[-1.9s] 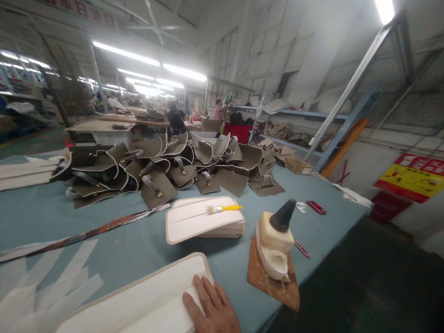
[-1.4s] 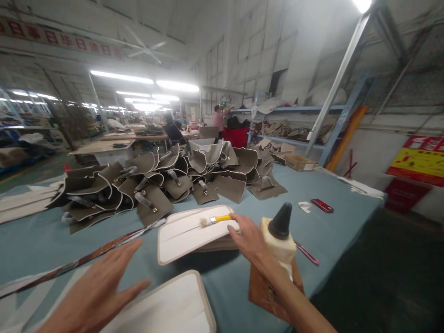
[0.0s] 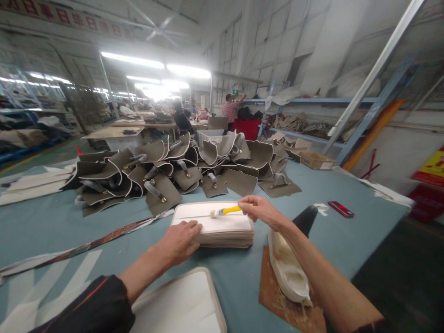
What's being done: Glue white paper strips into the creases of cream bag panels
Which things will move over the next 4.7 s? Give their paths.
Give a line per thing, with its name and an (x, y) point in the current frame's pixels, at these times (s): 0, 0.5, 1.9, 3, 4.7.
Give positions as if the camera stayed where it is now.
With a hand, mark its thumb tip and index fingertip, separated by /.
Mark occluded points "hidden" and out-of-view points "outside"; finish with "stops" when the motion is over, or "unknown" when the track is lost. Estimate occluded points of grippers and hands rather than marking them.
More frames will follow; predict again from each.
yellow-handled glue brush: (230, 210) (298, 221) (343, 290) (312, 262) hidden
left hand: (195, 245)/(203, 232) (199, 236)/(202, 227) (201, 243)/(202, 225) (196, 248)/(203, 229) (194, 252)/(204, 229)
right hand: (238, 204)/(237, 207) (307, 210)/(297, 216) (338, 275)/(328, 283) (325, 250)/(309, 254) unknown

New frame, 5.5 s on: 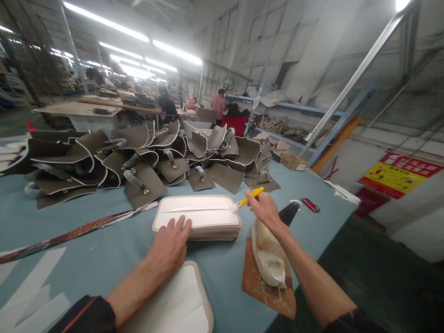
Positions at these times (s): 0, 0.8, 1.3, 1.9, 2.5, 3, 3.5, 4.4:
yellow-handled glue brush: (247, 199) (187, 198) (179, 201) (198, 199) (256, 203) (280, 227) (246, 208) (276, 222)
cream bag panel with center crease: (198, 212) (198, 212) (198, 212) (198, 212) (198, 212) (198, 209) (196, 210) (174, 220)
left hand: (180, 245)/(191, 222) (182, 246)/(189, 223) (183, 246)/(188, 223) (181, 246)/(189, 223) (180, 238)/(191, 225) (183, 229)/(185, 226) (181, 230)/(183, 231) (150, 248)/(149, 254)
right hand: (245, 191)/(247, 205) (188, 188)/(190, 198) (179, 190)/(180, 202) (201, 189)/(200, 201) (254, 192)/(253, 206) (288, 219)/(274, 223) (251, 203)/(242, 206) (287, 220)/(274, 220)

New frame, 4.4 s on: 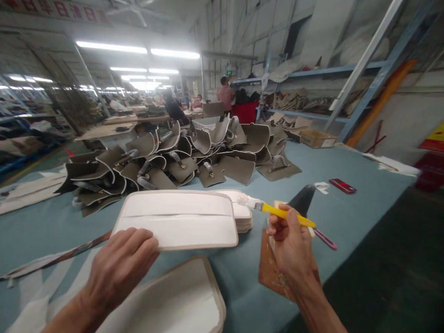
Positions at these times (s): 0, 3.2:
yellow-handled glue brush: (277, 212) (213, 213)
cream bag panel with center crease: (178, 218) outside
left hand: (152, 247)/(153, 252) outside
right hand: (291, 208)/(280, 209) (213, 294)/(218, 287)

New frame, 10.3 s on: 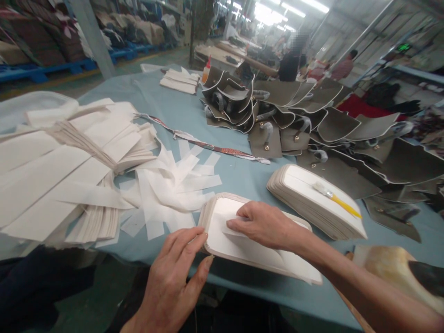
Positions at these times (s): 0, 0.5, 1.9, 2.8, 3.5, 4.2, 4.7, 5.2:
white paper strip: (238, 225) (241, 224) (239, 224) (260, 228) (271, 229) (278, 232) (263, 228) (275, 232)
left hand: (203, 252)/(208, 237) (209, 251)/(211, 233) (213, 249)/(211, 226) (224, 255)/(223, 220) (222, 251)/(230, 220) (217, 247)/(228, 219) unknown
right hand: (233, 223)/(252, 231) (232, 221)/(253, 229) (232, 222)/(249, 231) (269, 222)/(283, 236) (306, 233)/(307, 243) (318, 239)/(324, 252) (317, 241)/(320, 251) (316, 243)/(321, 253)

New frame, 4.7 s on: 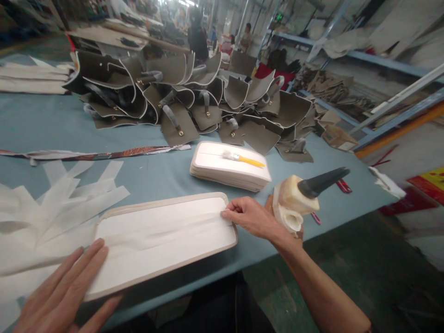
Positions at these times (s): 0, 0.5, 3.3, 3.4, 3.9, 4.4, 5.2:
yellow-handled glue brush: (243, 159) (243, 159) (243, 159) (243, 159) (239, 161) (240, 151) (217, 140)
white paper strip: (165, 233) (168, 234) (198, 221) stops
right hand: (224, 214)/(230, 221) (225, 215)/(232, 222) (256, 162)/(255, 153) (253, 162)/(251, 156) (249, 163)/(248, 163) (247, 148)/(250, 148) (218, 132)/(216, 143)

